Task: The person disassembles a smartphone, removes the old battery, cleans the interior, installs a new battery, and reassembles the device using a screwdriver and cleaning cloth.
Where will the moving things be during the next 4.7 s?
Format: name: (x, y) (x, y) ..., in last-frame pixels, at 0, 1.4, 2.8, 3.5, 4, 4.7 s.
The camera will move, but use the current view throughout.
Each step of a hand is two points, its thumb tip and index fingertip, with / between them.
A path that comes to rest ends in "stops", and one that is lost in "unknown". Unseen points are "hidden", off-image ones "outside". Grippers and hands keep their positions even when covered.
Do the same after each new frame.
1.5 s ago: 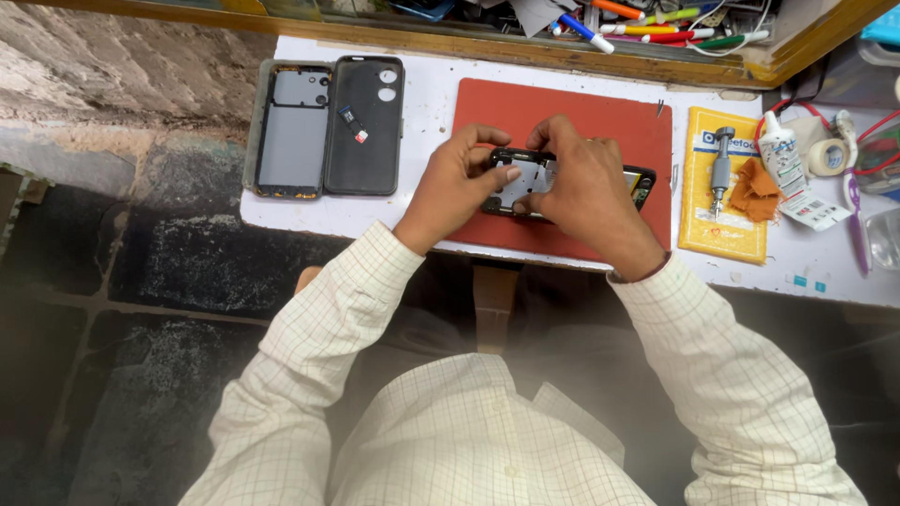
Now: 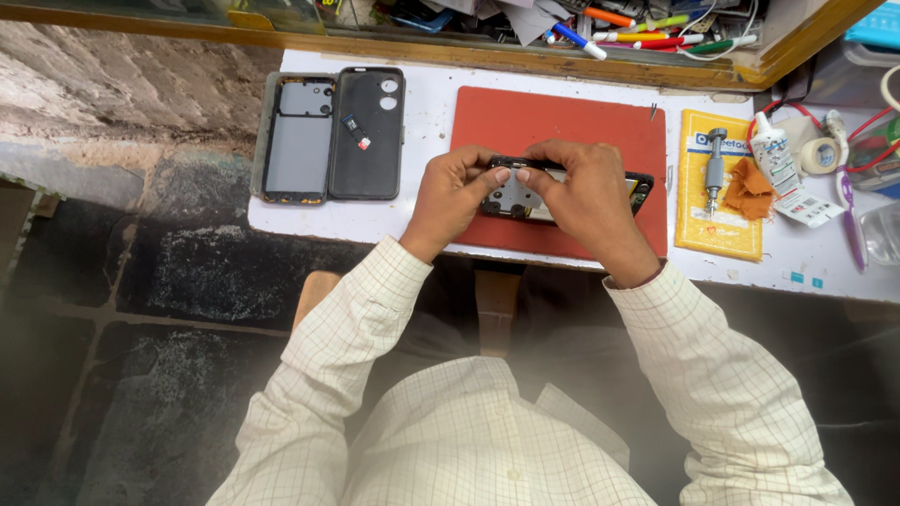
opened smartphone body: (560, 193) (541, 193) (556, 194) stops
black plastic phone frame: (300, 138) (300, 138) (300, 138) (300, 138) (300, 138) (278, 123)
left hand: (505, 174)/(507, 169) (515, 224)/(500, 181) (475, 195)/(481, 180) (428, 187)/(442, 209) (385, 166)/(367, 174) (237, 133)/(232, 139)
right hand: (523, 175)/(530, 159) (574, 215)/(588, 153) (828, 200)/(844, 189) (738, 179)/(746, 172) (708, 225)/(714, 218) (698, 251)/(704, 244)

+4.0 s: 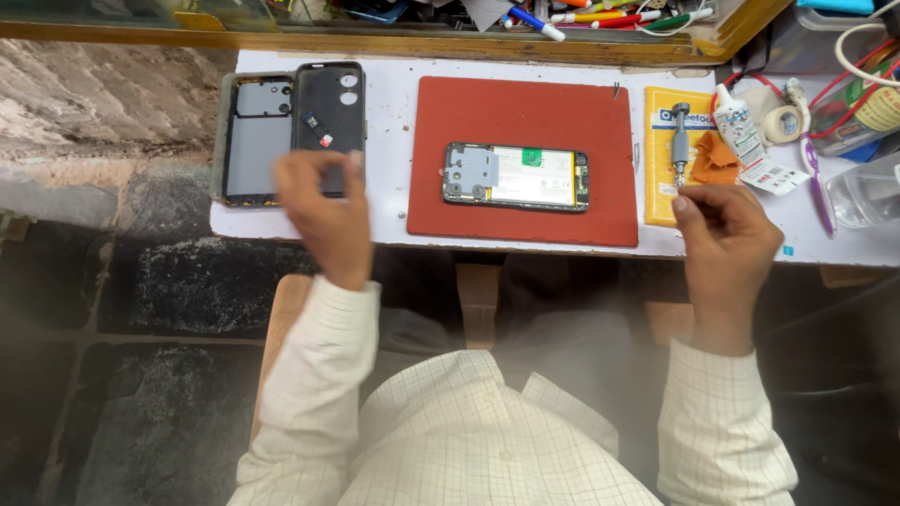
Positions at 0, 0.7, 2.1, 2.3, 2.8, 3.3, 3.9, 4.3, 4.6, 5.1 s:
black plastic phone frame: (259, 139) (251, 123) (561, 206) (560, 217) (522, 212) (529, 172) stops
left hand: (358, 160)/(340, 168) (213, 136)/(207, 142) (511, 216)/(510, 212) (523, 220)/(522, 217) (517, 210)/(522, 199) (469, 213)/(450, 111) (469, 216)/(458, 103) (464, 215)/(455, 103) (465, 214)/(456, 98) (463, 213)/(463, 99)
right hand: (678, 201)/(683, 193) (670, 227)/(676, 220) (554, 248)/(529, 210) (564, 280)/(544, 214) (543, 297)/(552, 218) (569, 220)/(620, 89) (557, 221)/(606, 92) (574, 221)/(619, 94) (586, 222)/(629, 95) (584, 219)/(621, 101)

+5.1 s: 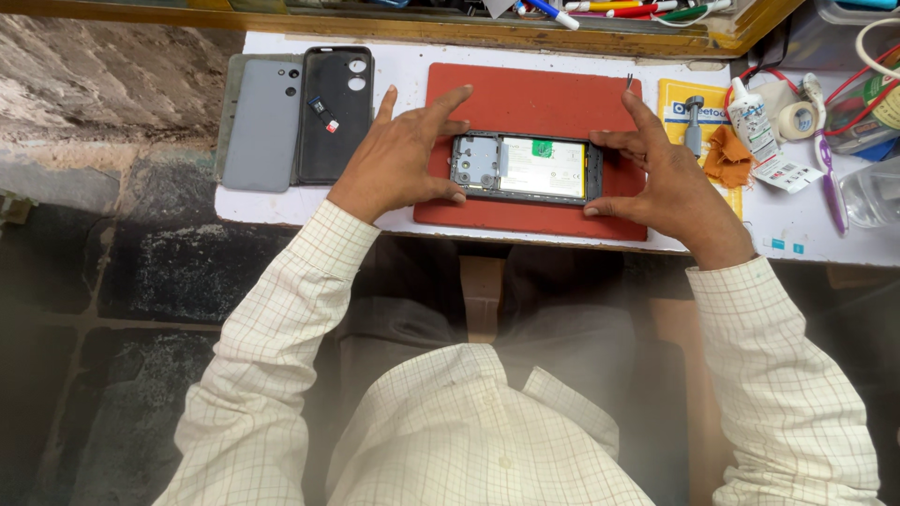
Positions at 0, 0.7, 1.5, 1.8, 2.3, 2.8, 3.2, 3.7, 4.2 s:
opened smartphone body: (526, 167) (526, 167) (526, 159) (535, 140) (536, 128) (516, 123) (514, 121) (517, 122) (531, 121)
black plastic phone frame: (526, 167) (526, 166) (526, 159) (534, 138) (536, 125) (517, 116) (511, 111) (518, 113) (531, 112)
left hand: (463, 208)/(464, 90) (462, 200)/(477, 130) (459, 193)/(478, 125) (487, 167)/(490, 108) (484, 138)/(482, 111) (482, 131)/(481, 112) (498, 121)/(499, 103) (503, 120)/(501, 107) (507, 122)/(505, 107)
right hand: (586, 215)/(626, 94) (585, 206)/(586, 151) (585, 196)/(579, 148) (605, 162)/(588, 129) (580, 150)/(584, 120) (534, 133)/(537, 106) (519, 124)/(524, 102) (532, 122)/(540, 102) (563, 125)/(572, 102)

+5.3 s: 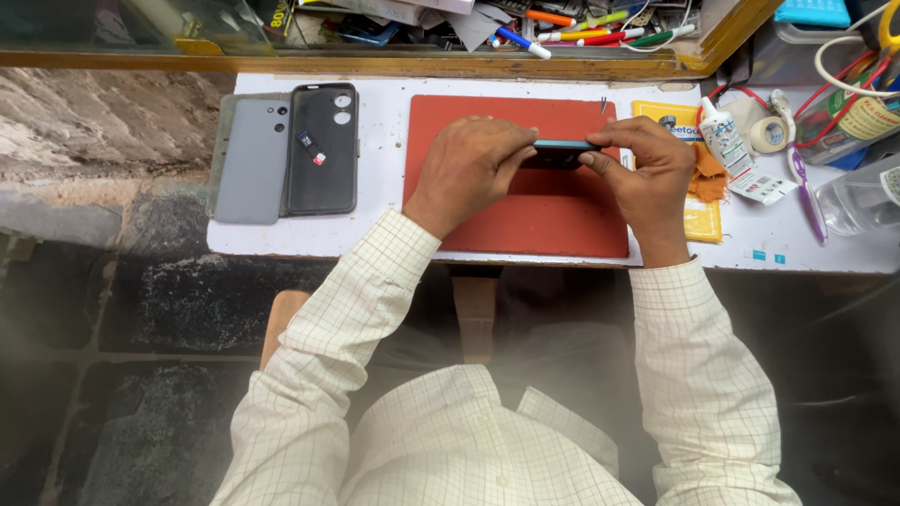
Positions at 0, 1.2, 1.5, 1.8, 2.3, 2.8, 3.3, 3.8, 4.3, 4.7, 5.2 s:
opened smartphone body: (546, 153) (530, 148) (523, 155) (521, 159) (513, 162) (503, 169) (530, 176) (533, 182) (540, 183) (542, 184) (533, 176)
black plastic phone frame: (548, 145) (530, 134) (526, 139) (523, 145) (512, 149) (503, 163) (529, 170) (532, 171) (540, 174) (542, 175) (533, 171)
left hand: (531, 151)/(530, 136) (520, 150)/(529, 118) (512, 152)/(520, 124) (506, 158)/(517, 134) (496, 162)/(507, 136) (489, 176)/(488, 146) (478, 173)/(480, 159) (480, 177)/(481, 163) (482, 178)/(481, 163) (481, 178)/(482, 164) (495, 186)/(489, 143)
right hand: (579, 156)/(590, 134) (552, 154)/(566, 120) (554, 158)/(567, 124) (549, 163)/(564, 137) (523, 167)/(536, 139) (538, 177)/(534, 157) (496, 177)/(500, 162) (566, 188)/(572, 167) (598, 193)/(609, 168) (609, 194)/(621, 170) (591, 183)/(602, 162)

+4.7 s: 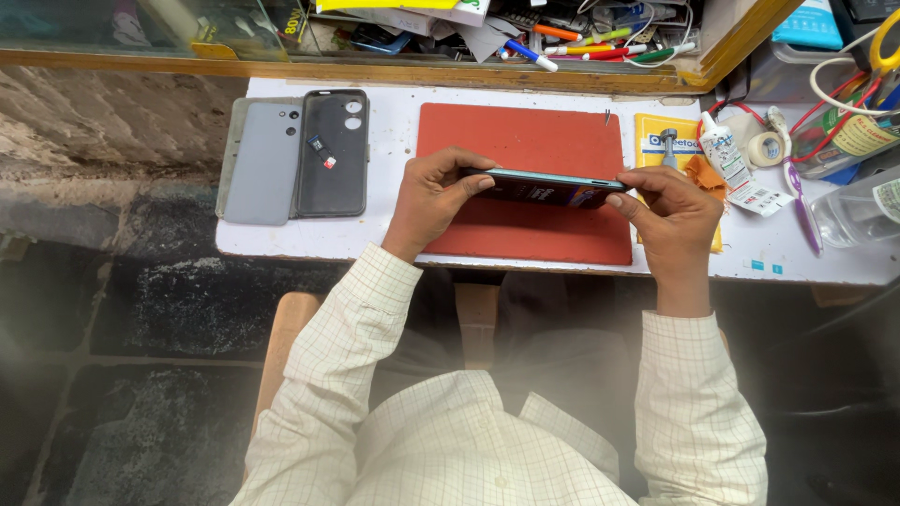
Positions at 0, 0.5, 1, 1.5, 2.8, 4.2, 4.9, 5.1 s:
opened smartphone body: (546, 187) (539, 176) (520, 175) (510, 161) (483, 167) (515, 198) stops
black plastic phone frame: (546, 179) (539, 172) (520, 171) (510, 156) (483, 161) (515, 198) stops
left hand: (486, 180)/(488, 167) (503, 186)/(500, 143) (507, 191)/(521, 161) (508, 174)/(511, 148) (434, 139)/(437, 123) (453, 229)/(471, 209) (465, 231)/(445, 148) (467, 229)/(449, 151)
right hand: (609, 198)/(621, 175) (594, 185)/(606, 165) (536, 188)/(548, 158) (524, 172)/(533, 143) (502, 182)/(510, 158) (546, 238)/(535, 224) (547, 248)/(538, 235) (554, 255)/(553, 241)

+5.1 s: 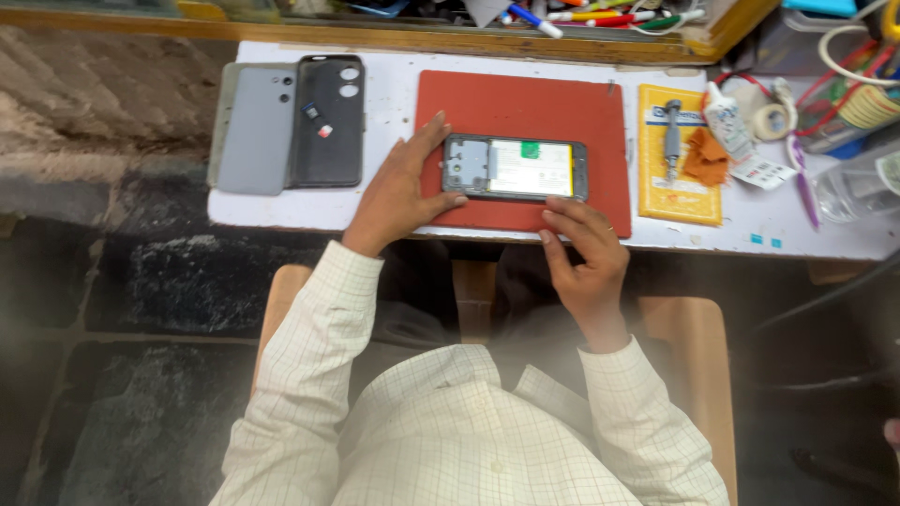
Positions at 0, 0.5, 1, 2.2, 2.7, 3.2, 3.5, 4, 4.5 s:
orange cleaning cloth: (706, 157) (692, 153) hidden (620, 176) (625, 174) stops
left hand: (463, 203)/(444, 122) (456, 207)/(429, 115) (458, 214)/(421, 104) (576, 147)/(573, 138) (574, 141)/(577, 136) (568, 141)/(567, 136) (569, 134)/(564, 130) (565, 87)/(562, 92) (584, 143)/(570, 136)
right hand: (553, 229)/(552, 214) (678, 156)/(692, 137) (466, 153)/(445, 140) (632, 184)/(625, 165) stops

